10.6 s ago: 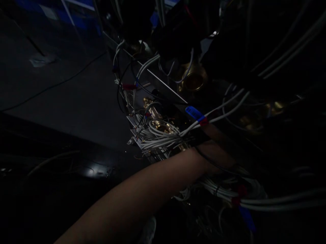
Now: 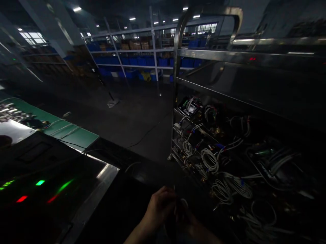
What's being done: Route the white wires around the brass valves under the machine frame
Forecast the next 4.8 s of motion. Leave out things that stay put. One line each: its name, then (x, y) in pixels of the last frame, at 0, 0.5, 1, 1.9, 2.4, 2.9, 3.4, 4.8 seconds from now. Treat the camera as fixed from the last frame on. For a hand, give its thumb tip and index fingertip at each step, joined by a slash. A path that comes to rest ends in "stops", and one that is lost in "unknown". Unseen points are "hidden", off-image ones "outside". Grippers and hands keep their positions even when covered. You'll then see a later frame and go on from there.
white wire bundle with blue tape: (183, 134) (183, 134) (183, 129) (169, 122) (170, 123) (170, 127) (170, 125) (164, 126)
black handheld tool: (180, 210) (208, 191) (189, 161) (175, 133) (175, 135) (176, 133) (180, 140) (195, 143)
left hand: (176, 200)/(180, 200) (174, 139)/(175, 134) (179, 133)/(179, 131) (167, 124)/(166, 123) (167, 126)/(167, 126) (170, 133)/(167, 129) (170, 127)/(169, 130) (161, 130)/(159, 131)

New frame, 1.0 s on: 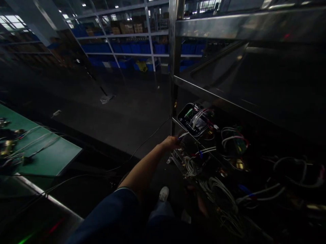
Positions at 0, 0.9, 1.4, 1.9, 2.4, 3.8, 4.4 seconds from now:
white wire bundle with blue tape: (184, 144) (165, 141) (166, 143) (167, 146) (166, 146) (158, 145) (184, 165)
black handheld tool: (193, 198) (173, 157) (173, 158) (175, 157) (180, 165) (202, 176) (198, 160)
left hand: (179, 148)/(179, 145) (162, 143)/(161, 141) (162, 146)/(162, 145) (166, 155)/(163, 147) (167, 148)/(165, 151) (154, 150)/(152, 149) (184, 173)/(187, 163)
right hand: (185, 201)/(185, 187) (169, 161)/(170, 154) (171, 162)/(174, 158) (172, 160)/(172, 154) (176, 170)/(177, 161) (194, 173)/(194, 170) (189, 161)/(186, 160)

